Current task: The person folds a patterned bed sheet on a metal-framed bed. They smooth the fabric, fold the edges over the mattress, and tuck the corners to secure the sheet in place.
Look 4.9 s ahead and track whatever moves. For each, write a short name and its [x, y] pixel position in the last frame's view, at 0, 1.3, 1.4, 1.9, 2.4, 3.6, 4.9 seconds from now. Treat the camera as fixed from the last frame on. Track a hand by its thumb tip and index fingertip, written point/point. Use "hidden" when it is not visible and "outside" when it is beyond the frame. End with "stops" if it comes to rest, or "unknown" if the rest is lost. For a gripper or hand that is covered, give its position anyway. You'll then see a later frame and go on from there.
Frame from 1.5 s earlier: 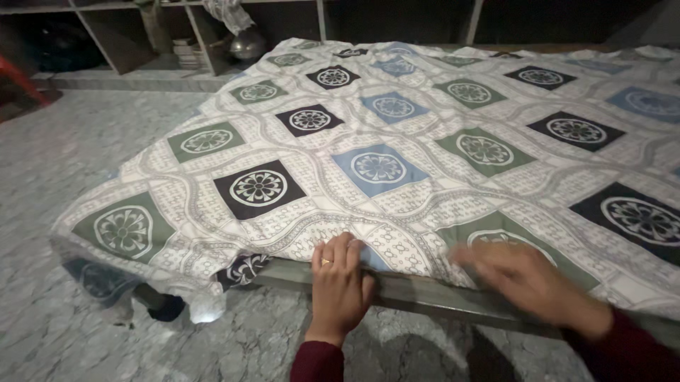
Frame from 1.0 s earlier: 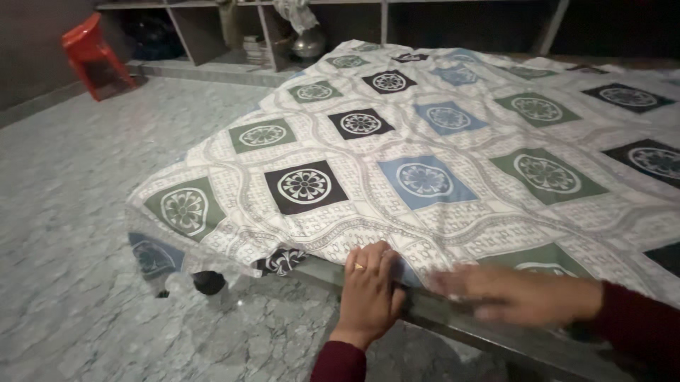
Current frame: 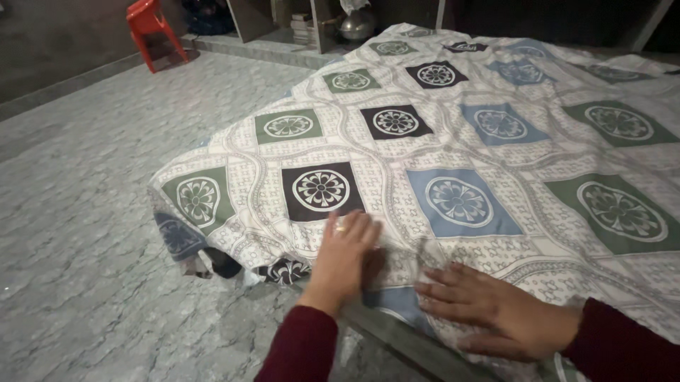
patterned bed sheet: [452, 175] [350, 159] [345, 159] [335, 158] [329, 152] [314, 145] [337, 139]
left hand: [365, 250]/[379, 214] [298, 204]/[299, 193] [291, 188]/[289, 167] [241, 192]/[242, 172] [234, 200]/[234, 178] [230, 199]/[219, 174] [186, 164]/[185, 166]
right hand: [457, 347]/[419, 303] [341, 241]/[341, 209] [334, 243]/[336, 209] [341, 239]/[349, 203] [351, 240]/[360, 204] [247, 233]/[254, 189] [245, 234]/[243, 194]

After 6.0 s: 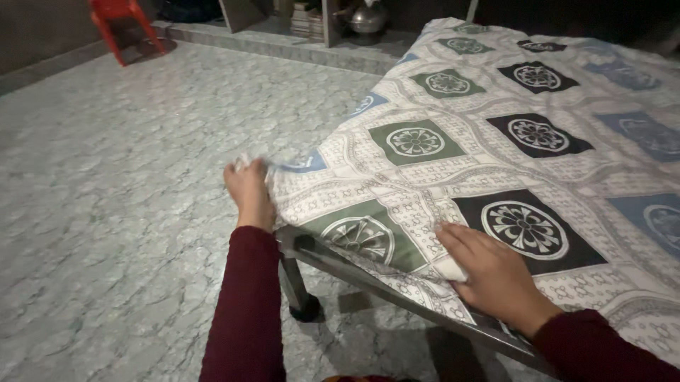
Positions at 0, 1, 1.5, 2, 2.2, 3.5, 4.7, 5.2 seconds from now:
patterned bed sheet: [515, 164] [586, 181] [569, 178] [565, 173] [566, 169] [614, 182] outside outside
left hand: [258, 159]/[230, 159] [438, 275]/[429, 259] [430, 326]/[430, 287] [280, 187]/[300, 173] [272, 166]/[291, 161] [446, 222]/[426, 182] [397, 282]/[406, 231] [385, 257]/[397, 235]
right hand: [446, 279]/[435, 226] [464, 276]/[447, 223] [499, 283]/[486, 243] [501, 290]/[486, 240] [497, 292]/[485, 240] [472, 307]/[480, 257] outside outside

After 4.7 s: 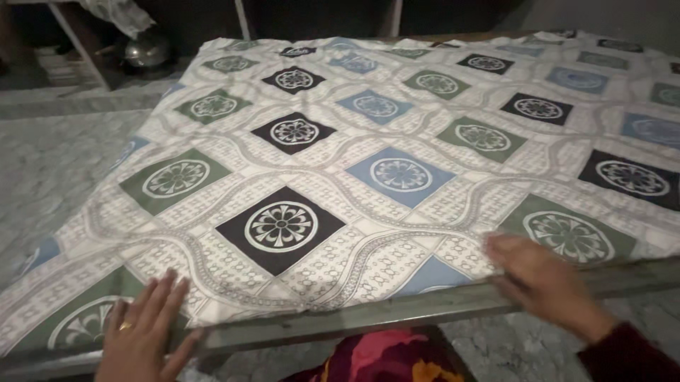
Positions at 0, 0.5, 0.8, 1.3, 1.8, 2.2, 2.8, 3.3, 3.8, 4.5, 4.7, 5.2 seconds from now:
patterned bed sheet: [388, 159] [394, 155] [397, 156] [391, 153] [358, 159] [329, 169] [303, 165] [272, 151] [256, 163] [188, 185] [168, 190] [159, 192]
left hand: [198, 332]/[185, 278] [172, 316]/[174, 289] [166, 317]/[169, 293] [168, 320]/[169, 293] [132, 296]/[123, 267] [98, 286]/[67, 272] [65, 295]/[34, 287] [63, 296]/[18, 296] [74, 292]/[37, 292] [57, 286]/[45, 301] [52, 287]/[26, 286] [54, 297]/[47, 293]
right hand: [495, 284]/[485, 247] [563, 256]/[567, 227] [557, 254]/[559, 228] [554, 253]/[564, 231] [523, 240]/[518, 215] [420, 260]/[409, 215] [323, 278]/[294, 236] [163, 285]/[151, 245] [173, 279]/[155, 242] [139, 295]/[143, 243] [115, 292]/[116, 249] [106, 279]/[109, 245]

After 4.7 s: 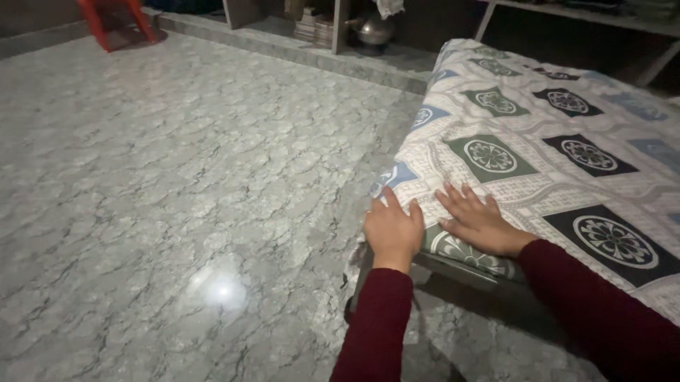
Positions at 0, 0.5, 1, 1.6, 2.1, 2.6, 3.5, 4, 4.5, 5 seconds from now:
patterned bed sheet: [558, 170] [566, 170] [529, 163] [498, 134] [498, 127] [480, 136] [470, 125] [467, 116] [463, 97] [493, 98]
left hand: [415, 202]/[384, 192] [416, 210]/[394, 203] [409, 217]/[390, 201] [407, 196]/[397, 170] [436, 186]/[414, 159] [433, 184]/[412, 157] [376, 202]/[380, 187] [348, 180]/[366, 157] [382, 152]/[409, 133] [397, 141]/[434, 126]
right hand: [442, 226]/[438, 193] [451, 214]/[445, 188] [445, 164]/[461, 148] [447, 126]/[453, 115] [430, 143]/[426, 130] [451, 144]/[468, 130] [405, 154]/[413, 145] [403, 168]/[407, 160] [411, 184]/[418, 162] [410, 181]/[407, 164]

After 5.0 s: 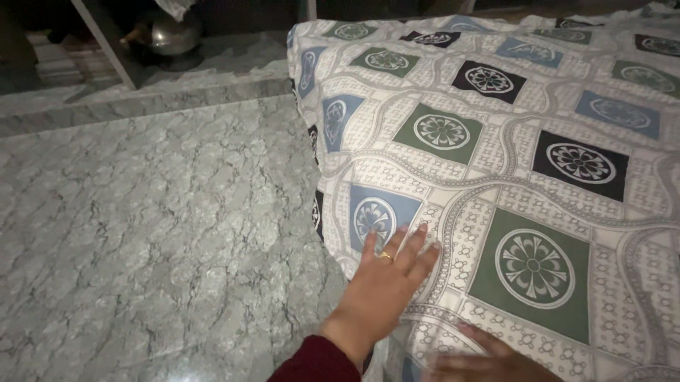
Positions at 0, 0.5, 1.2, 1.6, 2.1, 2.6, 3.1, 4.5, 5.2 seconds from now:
patterned bed sheet: [499, 175] [519, 175] [499, 155] [480, 148] [455, 131] [452, 112] [464, 69] [430, 65] [394, 53]
left hand: [389, 297]/[433, 248] [428, 238]/[450, 207] [421, 176]/[413, 149] [413, 182]/[410, 150] [360, 220]/[396, 166] [362, 210]/[388, 162] [387, 117]/[398, 80] [368, 109]/[374, 84] [337, 80]/[341, 59]
right hand: [460, 366]/[438, 340] [480, 310]/[477, 253] [515, 259]/[547, 223] [467, 257]/[510, 238] [431, 257]/[455, 267] [420, 160]/[439, 132] [375, 198]/[368, 164] [380, 112]/[389, 92] [375, 99]/[392, 81]

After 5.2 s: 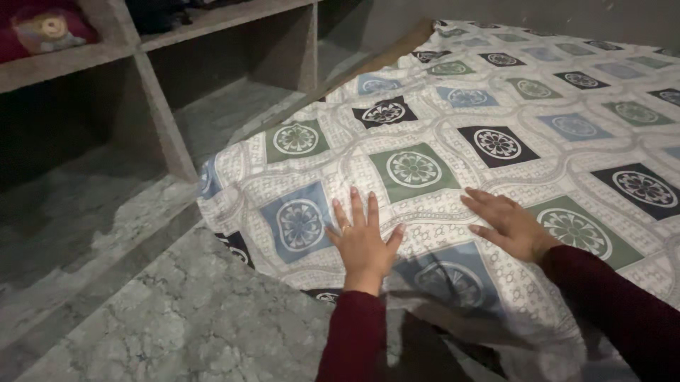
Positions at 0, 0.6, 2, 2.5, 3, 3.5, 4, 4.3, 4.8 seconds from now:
patterned bed sheet: [473, 170] [447, 168] [404, 131] [390, 138] [391, 122] [381, 119] [374, 114] [370, 111] [351, 106]
left hand: [403, 227]/[371, 195] [390, 235]/[357, 205] [260, 173]/[240, 162] [259, 158]/[250, 144] [251, 141]/[245, 138] [244, 143]/[242, 140] [253, 150]/[246, 142] [237, 151]/[231, 149] [225, 139]/[224, 145]
right hand: [474, 229]/[464, 195] [475, 221]/[475, 202] [353, 190]/[332, 168] [341, 170]/[336, 154] [338, 161]/[339, 146] [336, 159]/[346, 149] [345, 141]/[345, 147] [353, 138]/[353, 147] [352, 157]/[358, 158]

